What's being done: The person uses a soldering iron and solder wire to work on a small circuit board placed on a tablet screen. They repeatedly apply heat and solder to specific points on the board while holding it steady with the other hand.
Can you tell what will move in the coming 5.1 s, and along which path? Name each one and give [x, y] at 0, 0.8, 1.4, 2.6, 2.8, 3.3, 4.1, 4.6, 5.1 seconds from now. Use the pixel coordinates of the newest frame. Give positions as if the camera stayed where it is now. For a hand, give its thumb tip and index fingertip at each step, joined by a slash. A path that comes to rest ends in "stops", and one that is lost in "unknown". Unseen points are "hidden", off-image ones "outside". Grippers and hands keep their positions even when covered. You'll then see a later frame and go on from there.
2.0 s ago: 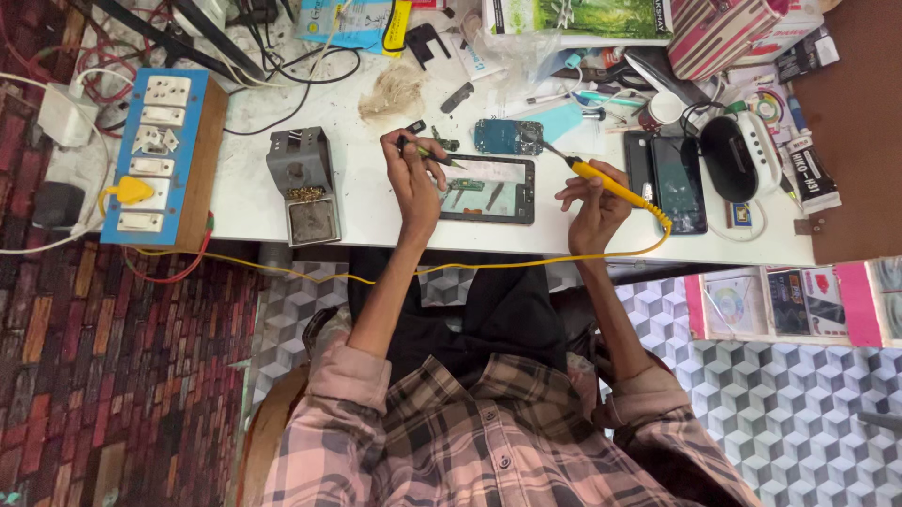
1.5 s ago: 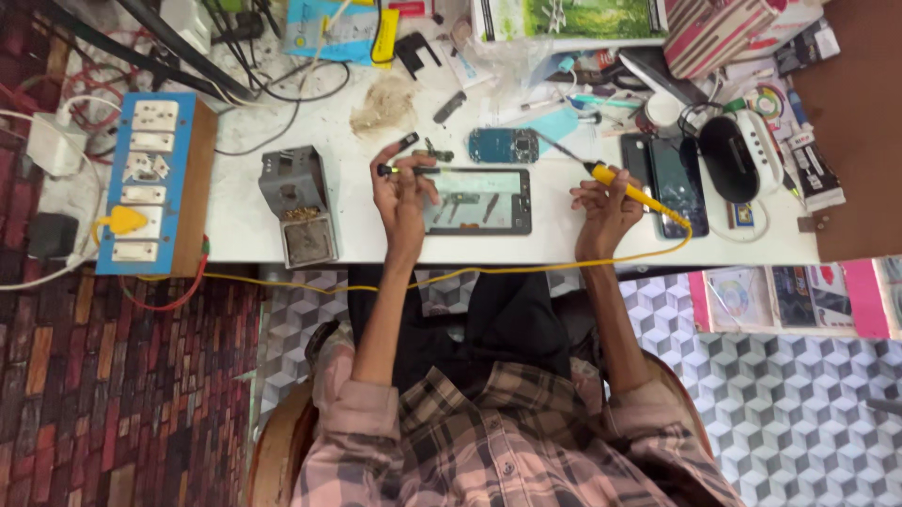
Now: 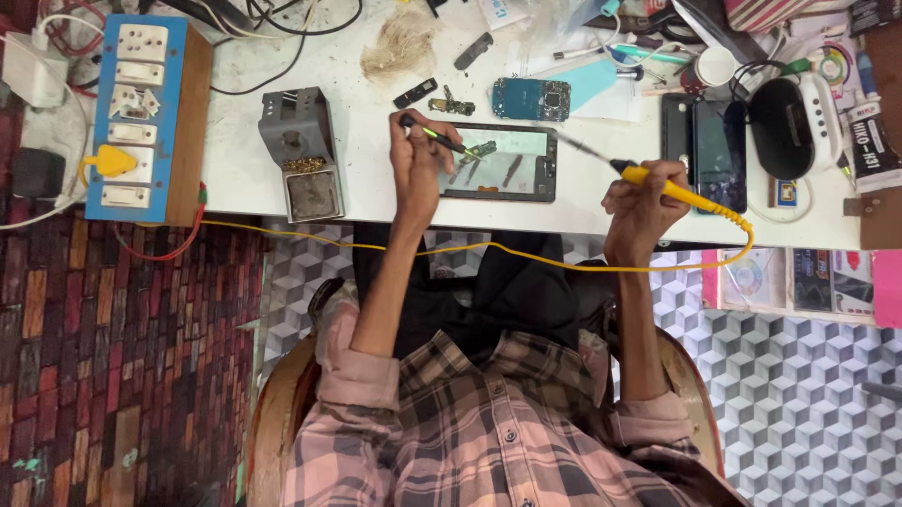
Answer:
yellow soldering iron: [638, 175] [632, 176] [615, 146] [599, 154] stops
right hand: [665, 169]/[650, 170] [649, 182]/[640, 169] [638, 133]/[618, 142] [618, 137]/[604, 149] [620, 138]/[608, 148] [623, 134]/[611, 149] [622, 134]/[607, 146] stops

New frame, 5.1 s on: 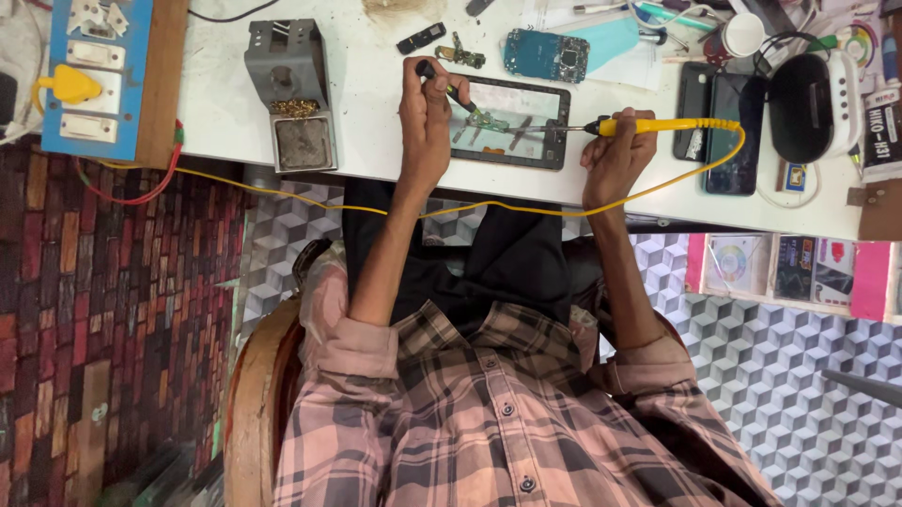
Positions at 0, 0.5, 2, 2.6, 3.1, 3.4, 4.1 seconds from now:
black and green screwdriver: [450, 89] [447, 89] [449, 94] [447, 107] [456, 86] [447, 87] [454, 94]
left hand: [440, 73]/[447, 76] [436, 74]/[446, 77] [439, 80]/[444, 86] [440, 93]/[442, 99] [446, 73]/[459, 76] [433, 75]/[446, 81] [443, 83]/[457, 86]

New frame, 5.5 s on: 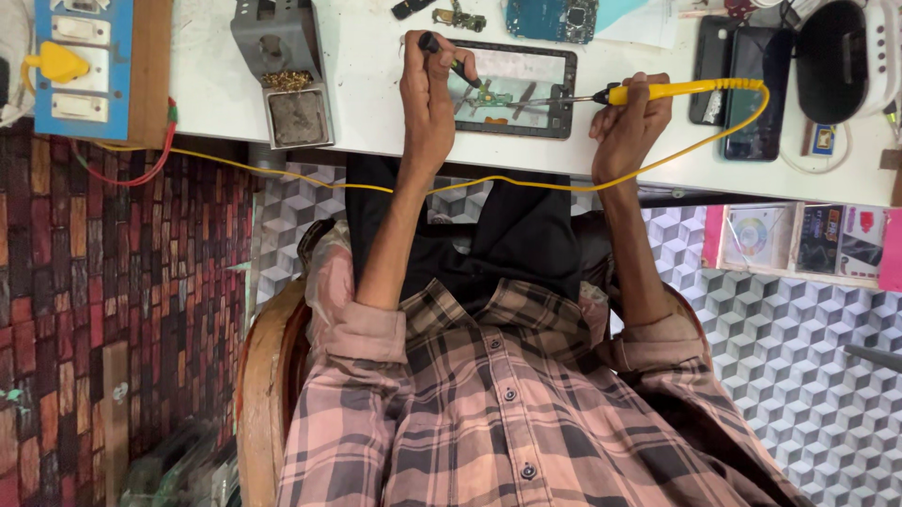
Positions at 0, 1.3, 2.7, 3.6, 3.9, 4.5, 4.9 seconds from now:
yellow soldering iron: [620, 94] [620, 96] [608, 85] [585, 93] [588, 74] [617, 108] [611, 106]
left hand: [441, 51]/[451, 59] [442, 55]/[453, 57] [431, 57]/[442, 37] [447, 51]/[458, 46] [444, 52]/[446, 21] [441, 39]/[451, 45] [444, 31]/[451, 37]
right hand: [644, 75]/[626, 92] [646, 77]/[629, 92] [611, 62]/[612, 71] [570, 68]/[581, 83] [568, 51]/[582, 70] [644, 93]/[626, 106] [635, 91]/[620, 101]

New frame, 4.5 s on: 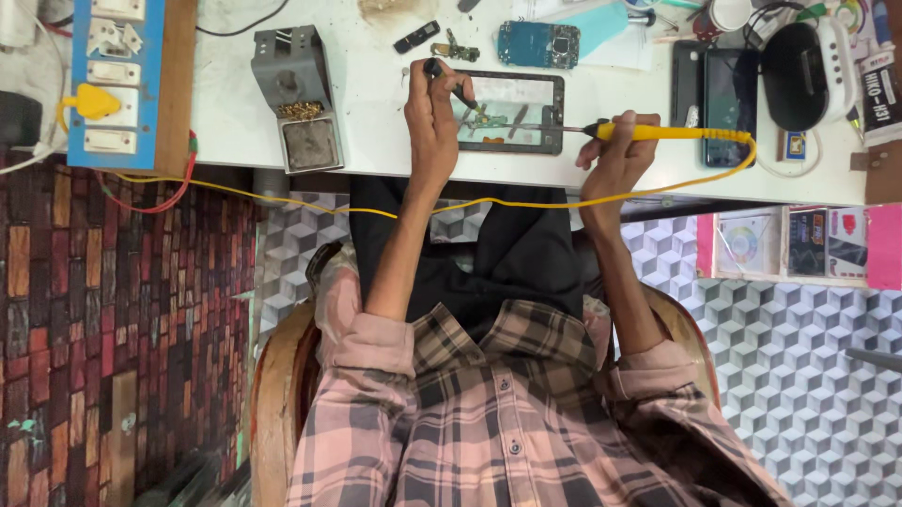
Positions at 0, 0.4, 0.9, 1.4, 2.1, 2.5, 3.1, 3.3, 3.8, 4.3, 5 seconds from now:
yellow soldering iron: [609, 131] [603, 129] [602, 130] [602, 121] [591, 97] [595, 114] [614, 134] [636, 130] [618, 131] [602, 130] [604, 133]
right hand: [633, 117]/[617, 128] [624, 114]/[611, 124] [620, 115]/[608, 127] [590, 106]/[596, 124] [570, 77]/[589, 105] [577, 85]/[589, 121] [600, 126]/[606, 119] [624, 129]/[636, 119] [635, 113]/[623, 122] [616, 115]/[610, 125] [618, 118]/[609, 131]

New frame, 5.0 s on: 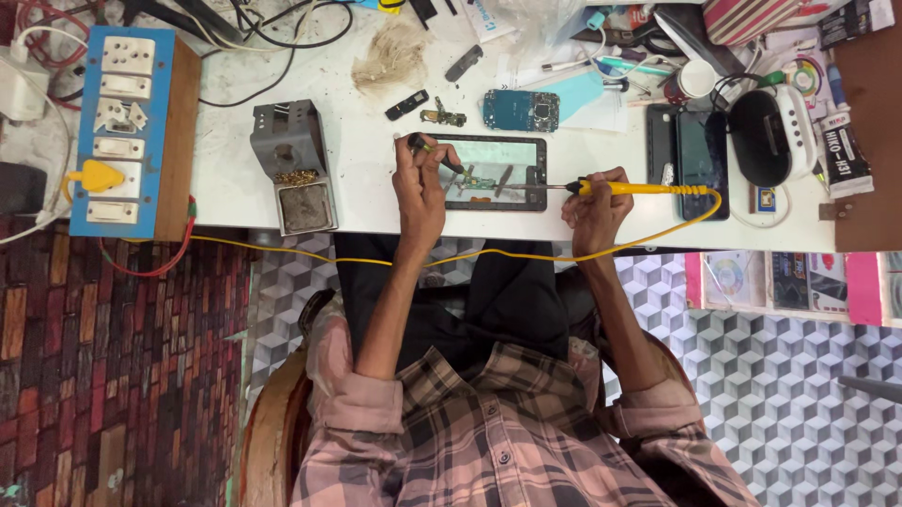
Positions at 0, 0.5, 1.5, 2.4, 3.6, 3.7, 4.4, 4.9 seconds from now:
yellow soldering iron: [588, 187] [586, 188] [585, 190] [584, 189] [581, 191] [581, 192] [575, 192] [546, 200]
right hand: [600, 173]/[592, 184] [597, 172]/[593, 186] [597, 173]/[592, 188] [595, 174]/[590, 187] [593, 176]/[589, 191] [593, 176]/[590, 190] [569, 173]/[572, 187] [524, 182]/[537, 196]

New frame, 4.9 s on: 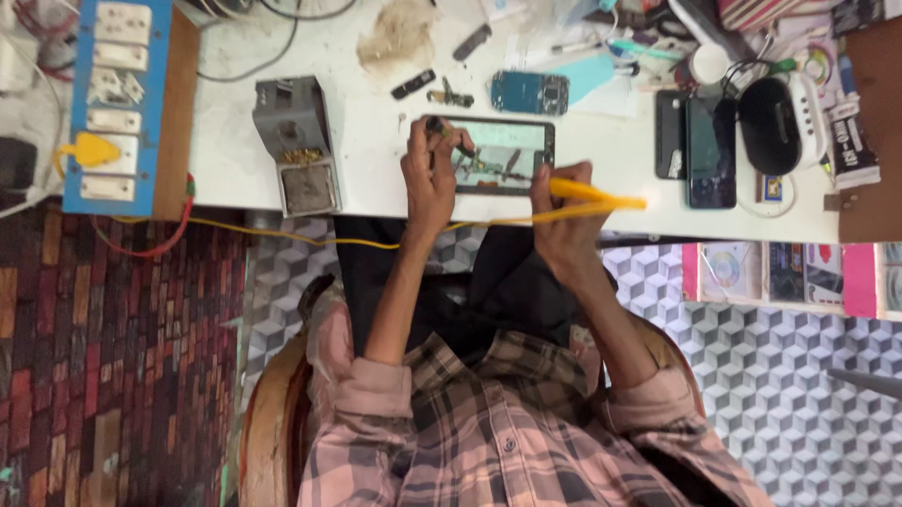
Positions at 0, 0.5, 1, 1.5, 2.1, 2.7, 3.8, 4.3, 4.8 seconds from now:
yellow soldering iron: [561, 187] [565, 173] [583, 174] [600, 176] [595, 175] [589, 177] [593, 174] [592, 174] [594, 181]
right hand: [539, 168]/[551, 183] [542, 162]/[555, 166] [568, 158]/[575, 165] [611, 164]/[613, 169] [609, 163]/[607, 172] [608, 160]/[603, 174] [610, 158]/[604, 173] [607, 161]/[604, 174] [599, 166]/[601, 181]

